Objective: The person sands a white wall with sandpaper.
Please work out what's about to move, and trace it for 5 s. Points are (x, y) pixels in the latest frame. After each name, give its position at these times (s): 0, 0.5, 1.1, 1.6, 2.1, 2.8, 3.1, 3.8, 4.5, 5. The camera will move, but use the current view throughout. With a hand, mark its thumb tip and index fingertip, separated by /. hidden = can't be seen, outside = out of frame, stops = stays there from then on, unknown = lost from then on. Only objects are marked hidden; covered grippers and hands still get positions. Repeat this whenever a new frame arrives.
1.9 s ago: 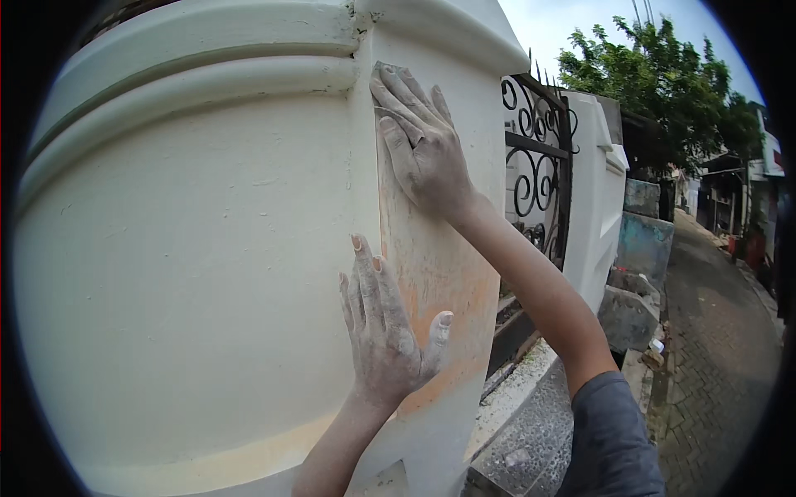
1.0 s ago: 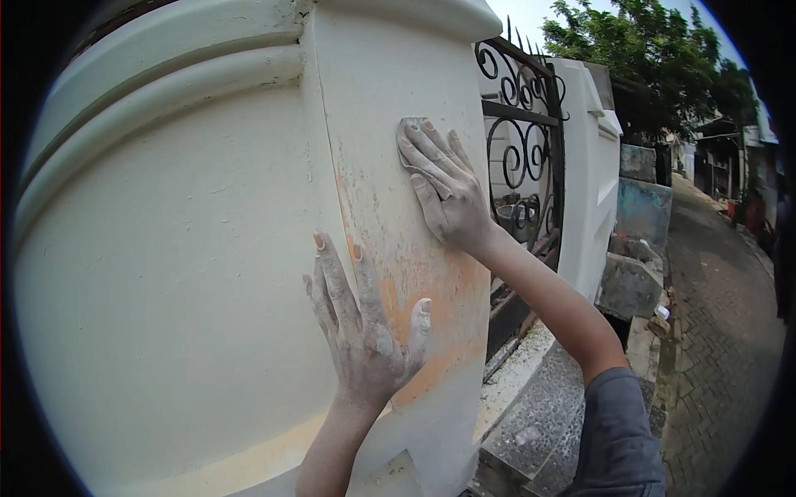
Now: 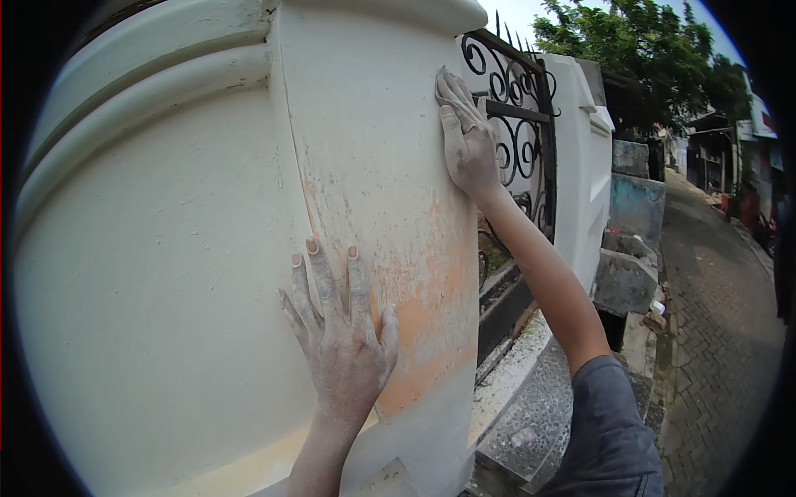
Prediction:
dusty gray sandpaper sheet: (448, 89) (447, 108) (421, 245) (388, 240) (386, 149) (374, 243) (393, 76) (347, 270) (328, 224) (363, 315)
left hand: (382, 315)/(352, 252) (382, 314)/(349, 255) (380, 315)/(344, 258) (385, 318)/(348, 261) (394, 323)/(338, 257) (392, 325)/(325, 263) (395, 326)/(319, 257) (347, 336)/(224, 295) (350, 342)/(230, 292) (365, 337)/(262, 271)
right hand: (437, 122)/(430, 92) (445, 132)/(437, 98) (414, 283)/(399, 247) (395, 276)/(370, 249) (391, 192)/(366, 150) (387, 285)/(358, 259) (385, 134)/(365, 94) (368, 296)/(337, 291) (345, 272)/(311, 249) (386, 329)/(355, 324)

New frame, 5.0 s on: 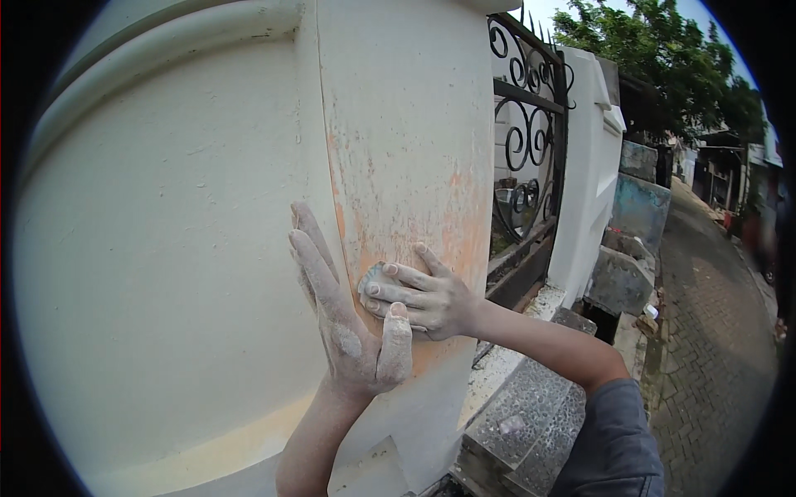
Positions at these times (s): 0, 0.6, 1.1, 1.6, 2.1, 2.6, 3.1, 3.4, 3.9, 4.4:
dusty gray sandpaper sheet: (378, 286) (444, 231) (472, 143) (478, 127) (473, 180) (466, 178) (452, 216) (483, 57) (462, 89) (437, 136)
left hand: (385, 308)/(284, 229) (413, 306)/(372, 221) (392, 306)/(387, 235) (387, 308)/(380, 239) (385, 305)/(378, 239) (402, 297)/(395, 245) unknown
right hand: (400, 303)/(370, 295) (450, 255)/(431, 235) (468, 174)/(461, 140) (468, 158)/(470, 124) (460, 216)/(460, 181) (453, 225)/(448, 188) (442, 248)/(435, 215) (477, 77)/(473, 51) (459, 124)/(450, 101) (426, 188)/(418, 155)

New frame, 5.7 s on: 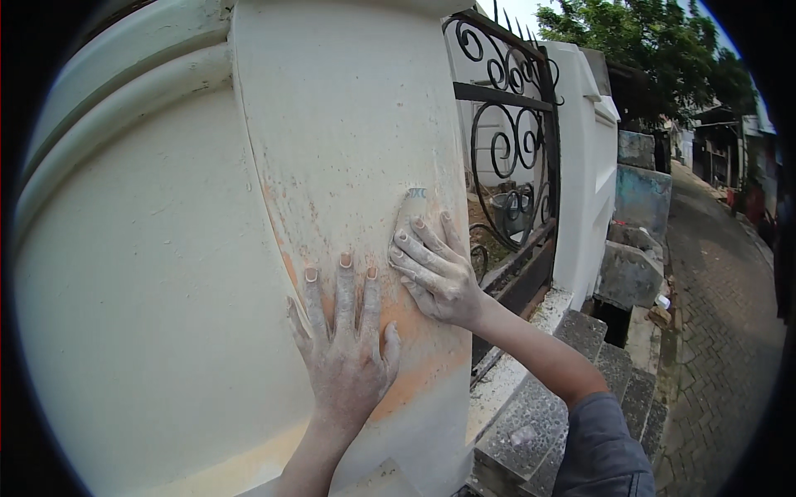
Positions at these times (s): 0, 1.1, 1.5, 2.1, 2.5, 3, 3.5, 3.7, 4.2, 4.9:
dusty gray sandpaper sheet: (412, 217) (405, 95) (406, 79) (359, 185) (348, 193) (340, 69) (302, 30) (331, 228) (310, 171) (365, 116)
left hand: (380, 330)/(367, 276) (383, 331)/(367, 274) (387, 329)/(350, 268) (368, 336)/(324, 269) (372, 334)/(319, 265) (379, 334)/(323, 266) (382, 334)/(316, 269) (380, 334)/(307, 272) (380, 338)/(288, 279) (371, 323)/(285, 275)
right hand: (402, 267)/(391, 242) (390, 164)/(376, 131) (393, 133)/(383, 97) (367, 247)/(338, 230) (356, 240)/(331, 218) (345, 134)/(320, 110) (304, 93)/(284, 64) (339, 274)/(311, 260) (327, 238)/(299, 223) (361, 190)/(337, 165)

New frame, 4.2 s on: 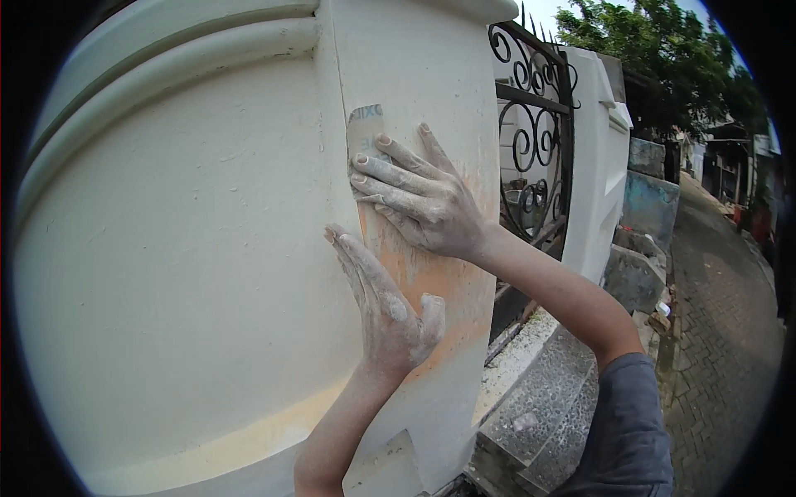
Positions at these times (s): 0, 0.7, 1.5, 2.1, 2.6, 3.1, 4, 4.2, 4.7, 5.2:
dusty gray sandpaper sheet: (367, 143) (417, 101) (460, 52) (450, 176) (459, 203) (456, 202) (441, 203) (457, 76) (428, 91) (405, 150)
left hand: (415, 301)/(342, 235) (410, 284)/(340, 232) (424, 286)/(374, 231) (415, 292)/(377, 237) (413, 284)/(381, 232) (386, 287)/(362, 241) (374, 291)/(354, 244) (383, 288)/(364, 240) (389, 287)/(363, 241) (396, 283)/(365, 238)
right hand: (377, 204)/(352, 188) (408, 165)/(388, 141) (453, 95)/(443, 74) (447, 221)/(432, 204) (454, 226)/(443, 206) (454, 230)/(443, 214) (443, 231)/(430, 216) (446, 117)/(439, 95) (415, 142)/(403, 117) (400, 200)/(385, 177)

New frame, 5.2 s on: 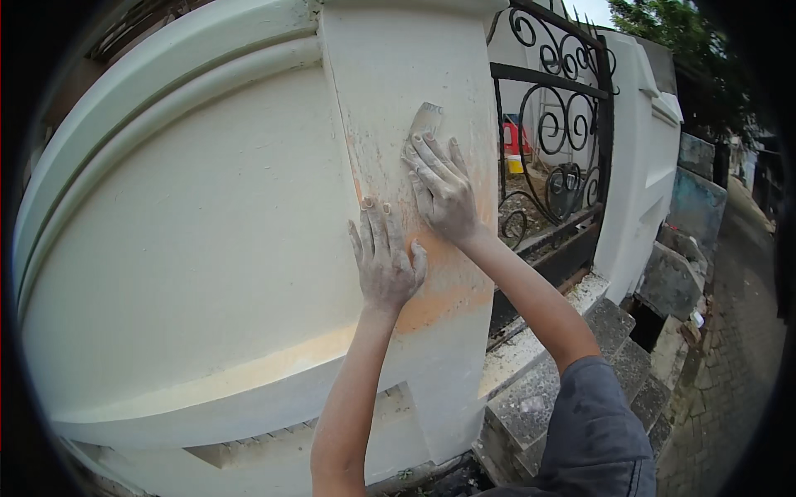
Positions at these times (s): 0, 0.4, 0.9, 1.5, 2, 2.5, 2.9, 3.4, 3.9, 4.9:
dusty gray sandpaper sheet: (422, 132) (402, 57) (354, 117) (388, 145) (431, 80) (459, 49) (458, 59) (480, 65) (501, 317) (475, 428)
left hand: (412, 243)/(384, 202) (421, 240)/(392, 200) (382, 244)/(343, 210) (373, 243)/(333, 211) (371, 242)/(333, 213) (365, 242)/(327, 215) (367, 244)/(328, 216) (370, 242)/(334, 211) (432, 318)/(387, 298) (452, 435)/(472, 421)
right hand: (417, 173)/(405, 154) (393, 100)/(382, 78) (364, 168)/(341, 150) (417, 180)/(396, 173) (445, 119)/(427, 104) (458, 95)/(443, 77) (472, 104)/(451, 89) (475, 102)/(467, 82) (536, 310)/(511, 306) (496, 415)/(485, 417)

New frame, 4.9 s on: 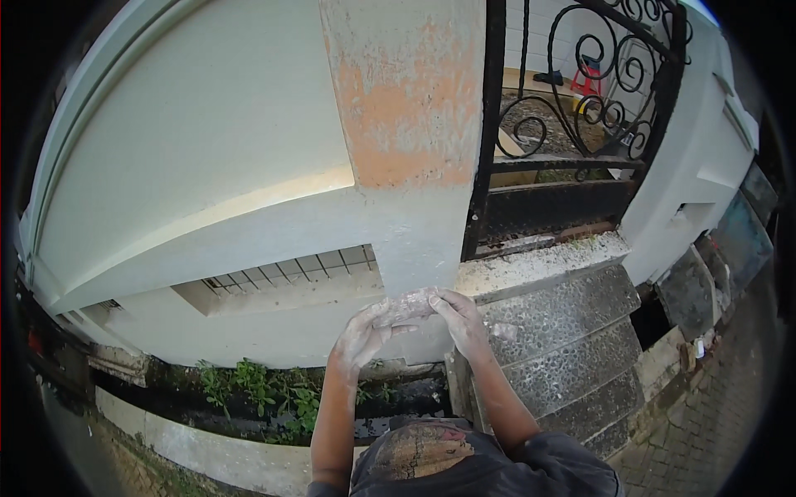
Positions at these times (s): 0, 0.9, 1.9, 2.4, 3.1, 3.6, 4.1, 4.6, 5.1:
dusty gray sandpaper sheet: (408, 306) (364, 27) (369, 38) outside (381, 7) outside outside outside (396, 79)
left hand: (380, 302)/(408, 298) (362, 53)/(368, 19) (369, 75)/(382, 37) outside (378, 33)/(393, 1) outside outside (363, 12)/outside (390, 105)/(406, 75)
right hand: (432, 299)/(424, 299) (425, 57)/(418, 29) (430, 55)/(421, 33) (425, 56)/(417, 36) (434, 55)/(426, 33) unknown

